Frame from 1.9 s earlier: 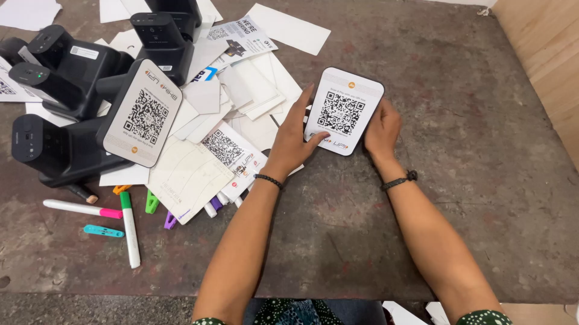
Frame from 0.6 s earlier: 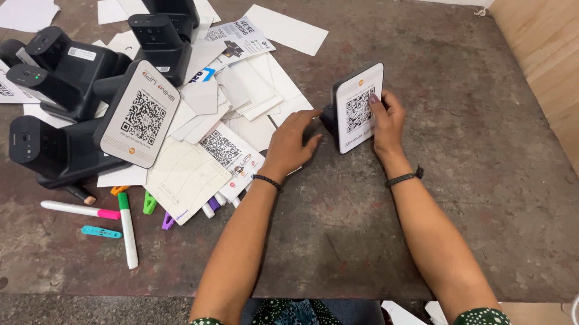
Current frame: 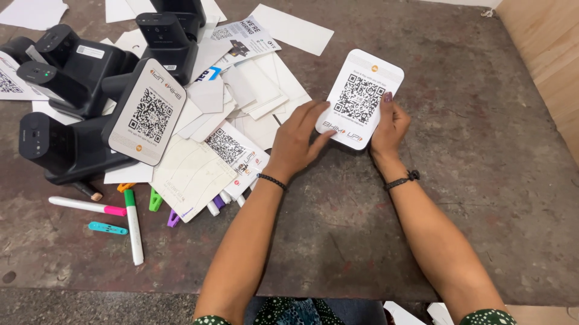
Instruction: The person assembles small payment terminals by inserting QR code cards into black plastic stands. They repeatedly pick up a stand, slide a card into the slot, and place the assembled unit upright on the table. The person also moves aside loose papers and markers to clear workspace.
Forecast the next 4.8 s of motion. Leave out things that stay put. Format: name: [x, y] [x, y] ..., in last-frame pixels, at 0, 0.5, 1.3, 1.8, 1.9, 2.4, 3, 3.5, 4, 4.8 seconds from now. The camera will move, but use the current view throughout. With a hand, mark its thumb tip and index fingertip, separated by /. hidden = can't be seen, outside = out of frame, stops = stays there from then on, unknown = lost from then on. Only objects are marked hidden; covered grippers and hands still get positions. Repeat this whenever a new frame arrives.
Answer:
black payment stand with white QR face: [359, 99] [344, 106] [345, 98] [366, 91] [367, 92] [374, 91] [383, 90] [381, 91] [380, 88] [404, 52]
left hand: [332, 132]/[325, 105] [342, 150]/[330, 97] [332, 148]/[330, 112] [337, 151]/[343, 119] [335, 149]/[340, 117] [326, 152]/[337, 116] [331, 148]/[337, 131] [332, 148]/[341, 123] [333, 145]/[340, 122] [375, 113]/[375, 77]
right hand: [388, 97]/[370, 110] [359, 118]/[356, 116] [338, 126]/[356, 116] [384, 101]/[402, 84] [384, 98]/[403, 81] [354, 110]/[357, 109] [340, 118]/[370, 75] [343, 117]/[393, 69] [347, 123]/[398, 74] [379, 82]/[420, 40]

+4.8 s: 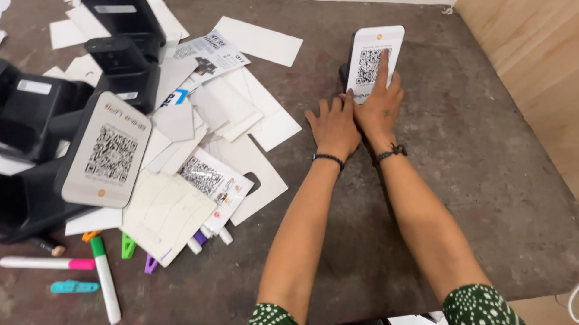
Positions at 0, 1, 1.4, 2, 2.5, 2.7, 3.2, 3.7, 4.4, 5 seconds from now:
black payment stand with white QR face: [373, 65] [373, 2] outside outside outside outside outside outside stops
black payment stand with white QR face: [109, 151] [109, 151] [109, 151] [109, 151] [109, 151] [109, 151] [109, 151] [109, 151] [109, 151] [122, 151]
left hand: [349, 126]/[347, 90] [348, 90]/[342, 42] [339, 75]/[327, 42] [346, 73]/[329, 37] [347, 72]/[334, 42] [343, 67]/[330, 38] [342, 66]/[332, 41] [319, 66]/[314, 43] [201, 54]/[197, 25] [178, 115]/[180, 109]
right hand: [350, 95]/[387, 52] [346, 40]/outside [348, 26]/outside [344, 17]/outside [344, 10]/outside [348, 9]/outside [347, 25]/[358, 5] [328, 73]/[326, 70] [312, 87]/[310, 87] [305, 89]/[304, 89]

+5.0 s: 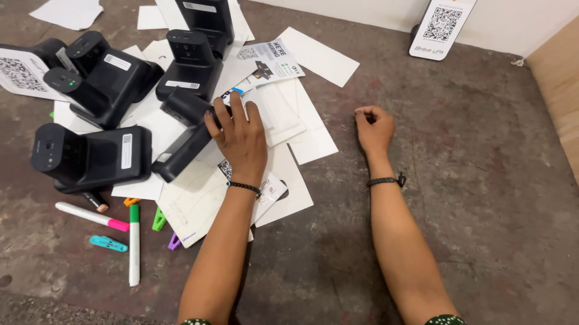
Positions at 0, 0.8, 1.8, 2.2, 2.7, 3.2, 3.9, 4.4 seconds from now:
black payment stand with white QR face: [188, 140] [294, 119] [311, 100] [319, 101] [380, 93] [384, 85] [396, 86] [399, 76]
left hand: [244, 117]/[247, 113] [321, 141]/[334, 126] [297, 118]/[272, 87] [305, 124]/[292, 93] [350, 138]/[348, 113] [362, 148]/[357, 109] [362, 150]/[361, 111] [375, 144]/[368, 111]
right hand: [360, 113]/[359, 113] [323, 120]/[331, 104] [307, 131]/[337, 89] [303, 138]/[338, 88] [348, 115]/[403, 90] [360, 110]/[401, 86] [364, 113]/[403, 87] [362, 104]/[404, 76]

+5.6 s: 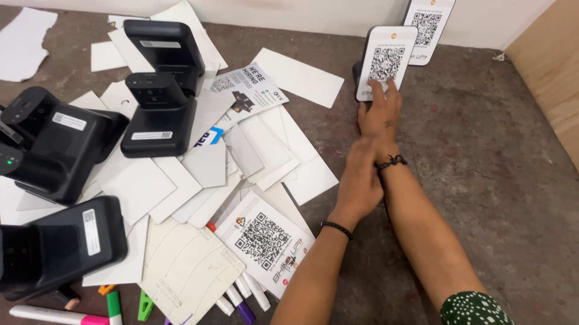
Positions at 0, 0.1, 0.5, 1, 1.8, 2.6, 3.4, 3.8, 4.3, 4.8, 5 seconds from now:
black payment stand with white QR face: [385, 63] [385, 59] [384, 50] [381, 32] stops
black payment stand with white QR face: [158, 120] [158, 120] [158, 120] [158, 120] [158, 120] [158, 120] [160, 124] [185, 117] [218, 106] [276, 100] [350, 118]
left hand: [372, 172]/[376, 134] [377, 186]/[397, 150] [377, 181]/[393, 141] [377, 179]/[392, 133] [380, 181]/[388, 137] [295, 148]/[288, 121] [192, 151]/[154, 140] [212, 142]/[173, 137] [233, 141]/[197, 132] [275, 142]/[247, 134] [326, 156]/[314, 141]
right hand: [363, 106]/[370, 82] [361, 104]/[367, 77] [358, 99]/[368, 66] [357, 79]/[366, 48] [353, 73]/[361, 56] [350, 148]/[342, 149] [344, 153]/[337, 152] [414, 142]/[369, 121] [438, 151]/[387, 107] [427, 148]/[374, 110] [362, 160]/[353, 120]

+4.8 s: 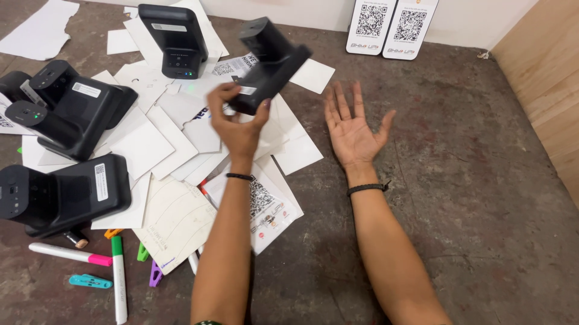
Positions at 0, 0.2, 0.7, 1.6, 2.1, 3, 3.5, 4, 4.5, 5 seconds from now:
black payment stand with white QR face: [270, 70] [335, 89] [356, 102] [339, 105] [335, 113] [342, 115] [343, 106] [317, 114] [311, 113] [342, 96]
left hand: [266, 103]/[242, 94] [311, 119]/[301, 105] [318, 122]/[315, 107] [322, 136]/[307, 110] [323, 138]/[312, 112] [324, 131]/[315, 104] [334, 135]/[321, 115] [298, 118]/[288, 100] [294, 116]/[277, 100] [329, 143]/[318, 104]
right hand: [397, 111]/[355, 81] [340, 120]/[337, 90] [348, 110]/[380, 93] [342, 113]/[366, 92] [344, 112]/[360, 95] [365, 110]/[368, 105] [363, 112]/[370, 102] [331, 123]/[359, 80] [309, 140]/[334, 93] [322, 123]/[366, 99]

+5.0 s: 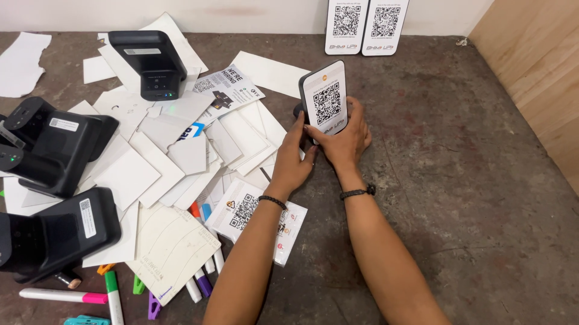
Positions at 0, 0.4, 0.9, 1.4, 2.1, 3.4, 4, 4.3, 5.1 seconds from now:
black payment stand with white QR face: [324, 100] [360, 97] [368, 97] [385, 70] [391, 40] [389, 32] [388, 45] stops
left hand: [315, 149]/[300, 111] [335, 175]/[336, 128] [350, 166]/[346, 126] [367, 154]/[364, 108] [379, 157]/[391, 108] [378, 151]/[386, 112] [333, 126]/[335, 112] [323, 122]/[327, 112] [167, 52]/[157, 21]
right hand: [307, 129]/[347, 101] [334, 118]/[377, 107] [341, 123]/[389, 102] [360, 99]/[399, 84] [367, 66]/[403, 55] [365, 68]/[398, 52] [336, 102]/[330, 101] [330, 108]/[321, 106] [302, 114]/[300, 114]

